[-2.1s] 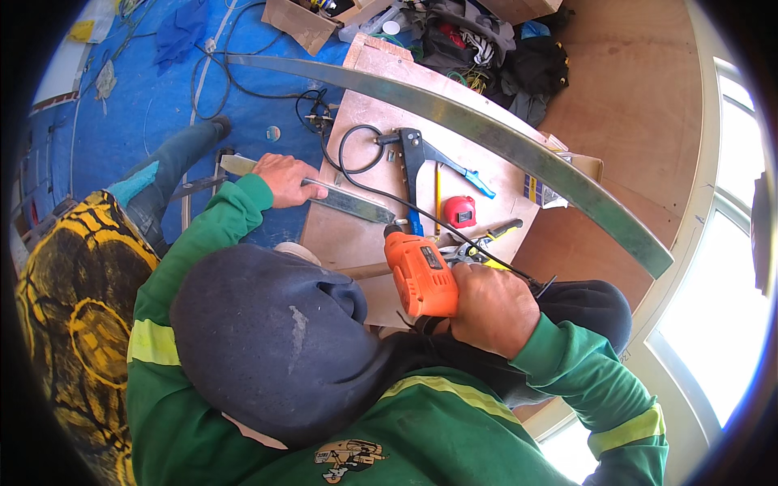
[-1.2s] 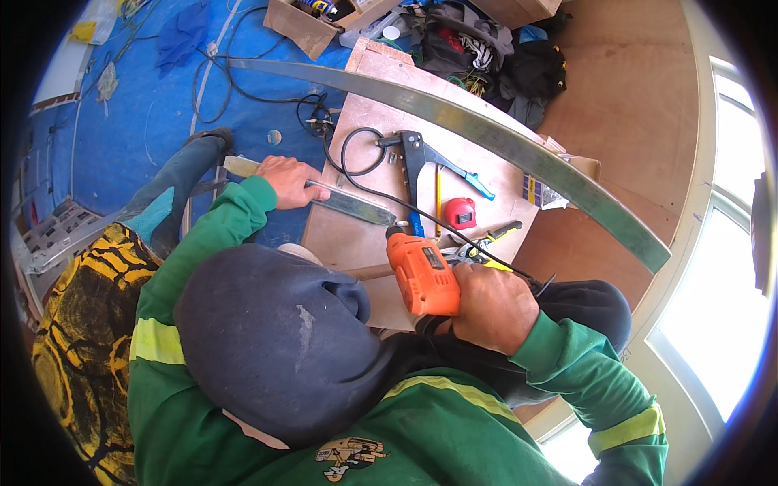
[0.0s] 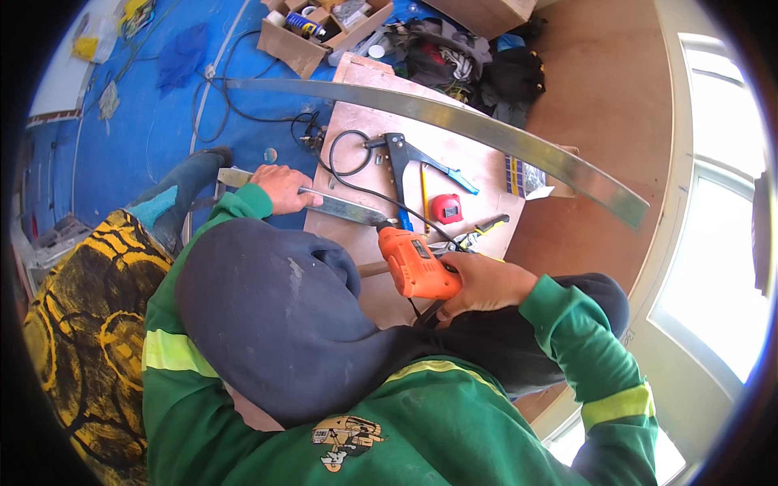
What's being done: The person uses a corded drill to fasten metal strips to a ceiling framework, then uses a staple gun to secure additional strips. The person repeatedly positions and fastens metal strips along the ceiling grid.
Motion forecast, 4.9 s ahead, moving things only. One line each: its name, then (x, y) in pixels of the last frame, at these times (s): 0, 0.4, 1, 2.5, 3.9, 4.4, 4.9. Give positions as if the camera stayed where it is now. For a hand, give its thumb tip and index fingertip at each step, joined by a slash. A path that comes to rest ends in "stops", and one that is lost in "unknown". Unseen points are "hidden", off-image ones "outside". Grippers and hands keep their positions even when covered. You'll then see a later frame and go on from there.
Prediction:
orange corded drill: (416, 264) (415, 259) (444, 275) (487, 311) (611, 374) hidden hidden
short metal strip: (319, 199) (318, 199) (319, 199) (456, 142) hidden hidden hidden
left hand: (321, 201)/(305, 193) (321, 201)/(306, 191) (320, 202)/(302, 192) (426, 166)/(471, 100) unknown
right hand: (444, 317)/(441, 271) (445, 292)/(450, 243) (479, 310)/(480, 256) (526, 335)/(514, 277) (603, 425)/(632, 338) unknown

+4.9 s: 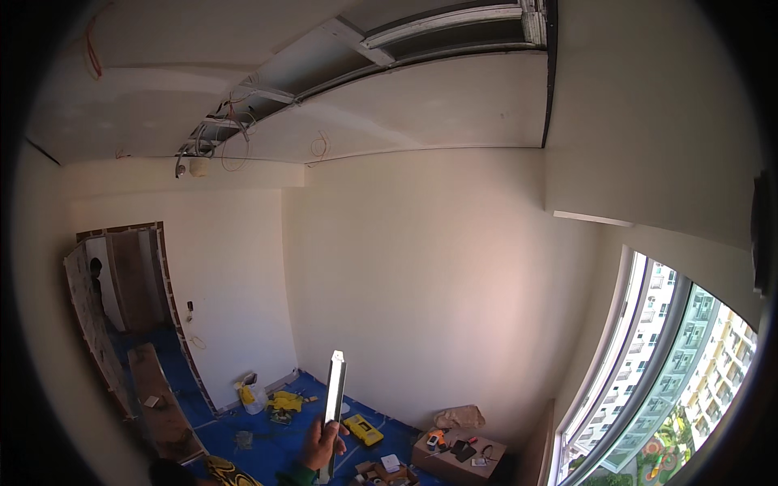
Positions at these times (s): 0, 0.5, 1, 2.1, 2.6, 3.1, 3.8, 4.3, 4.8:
short metal strip: (332, 413) (408, 205) (436, 36) (460, 33) (460, 23) (467, 25) (473, 20) (466, 27) (464, 22)
left hand: (335, 424)/(338, 418) (387, 219)/(397, 195) (429, 43)/(429, 36) (461, 36)/(452, 35) (459, 29)/(457, 33) (444, 19)/(444, 23) (445, 23)/(452, 21) (453, 29)/(453, 24) (468, 27)/(459, 20)

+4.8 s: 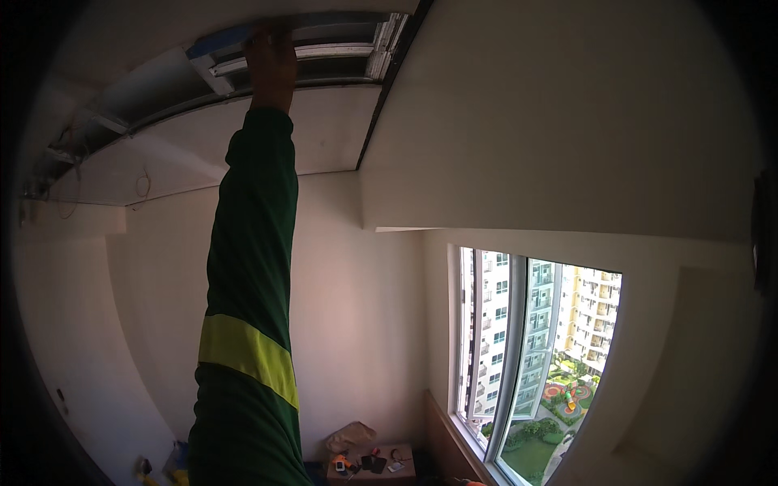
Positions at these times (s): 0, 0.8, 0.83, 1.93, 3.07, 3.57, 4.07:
left hand: (289, 29)/(281, 22) (303, 17)/(294, 8) (297, 18)/(292, 9) (257, 13)/(261, 7) (233, 17)/(241, 4) (234, 15)/(245, 2) (223, 16)/(242, 2)

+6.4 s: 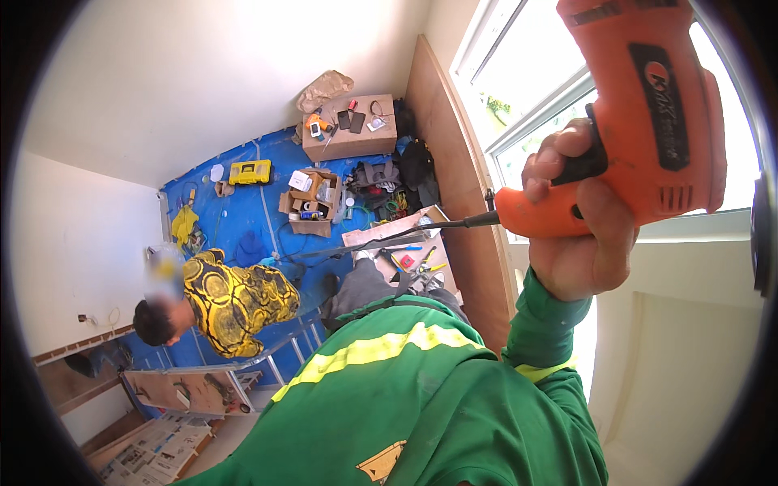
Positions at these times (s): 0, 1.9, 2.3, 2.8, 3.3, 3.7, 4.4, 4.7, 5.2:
orange corded drill: (644, 115) hidden (321, 29) hidden hidden hidden hidden hidden hidden

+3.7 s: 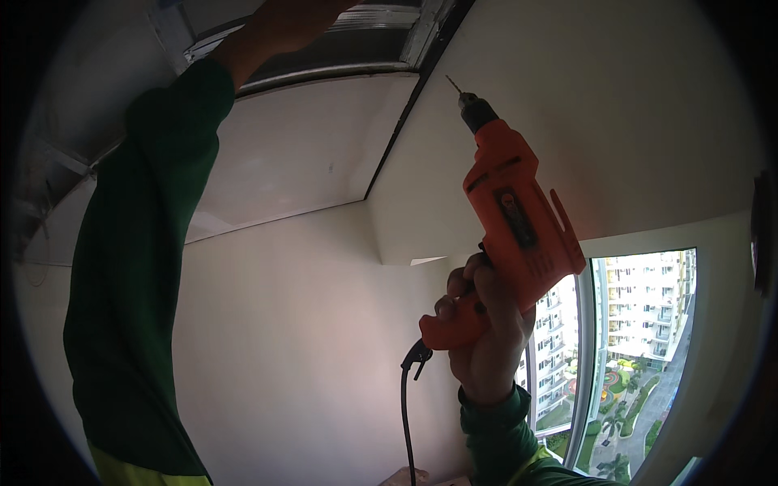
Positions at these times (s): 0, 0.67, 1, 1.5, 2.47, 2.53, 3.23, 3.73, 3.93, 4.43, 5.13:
orange corded drill: (517, 225) (519, 67) (525, 55) (524, 49) (522, 49) (524, 49) (521, 39) (527, 39) (534, 40) stops
right hand: (478, 280)/(486, 248) (479, 109)/(489, 90) (481, 93)/(492, 75) (479, 90)/(492, 73) (483, 91)/(494, 73) (486, 91)/(495, 73) (487, 79)/(503, 65) (493, 85)/(503, 65) (503, 85)/(510, 67) (506, 82)/(510, 77) (509, 89)/(512, 75)

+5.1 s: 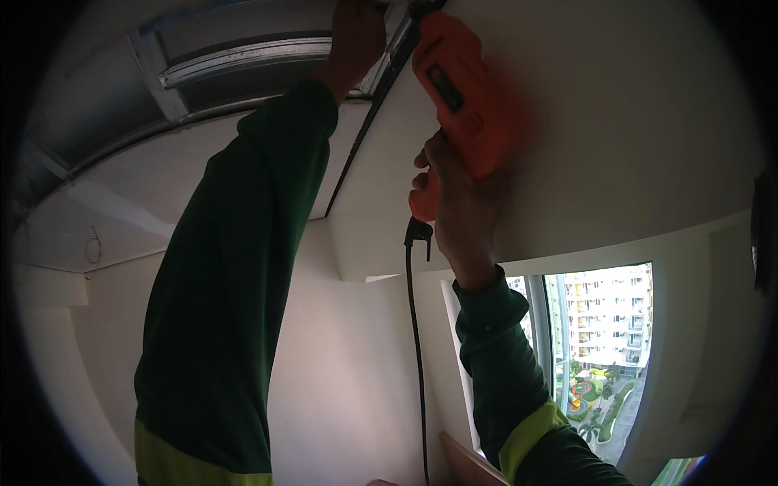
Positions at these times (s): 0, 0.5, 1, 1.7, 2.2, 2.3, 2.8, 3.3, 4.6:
orange corded drill: (462, 100) (466, 99) (471, 97) (475, 89) (475, 88) (476, 85) (444, 82) (466, 89) (457, 91)
left hand: outside/(363, 0) (359, 1)/(364, 6) (363, 6)/(361, 6) (381, 11)/outside (387, 7)/(380, 3) (393, 11)/outside (375, 9)/(364, 2) (386, 13)/(374, 6) (379, 15)/outside
right hand: (435, 144)/(442, 128) (434, 143)/(443, 129) (439, 137)/(448, 129) (442, 132)/(454, 123) (435, 142)/(448, 128) (437, 139)/(450, 125) (409, 142)/(419, 119) (426, 151)/(435, 129) (427, 151)/(433, 153)

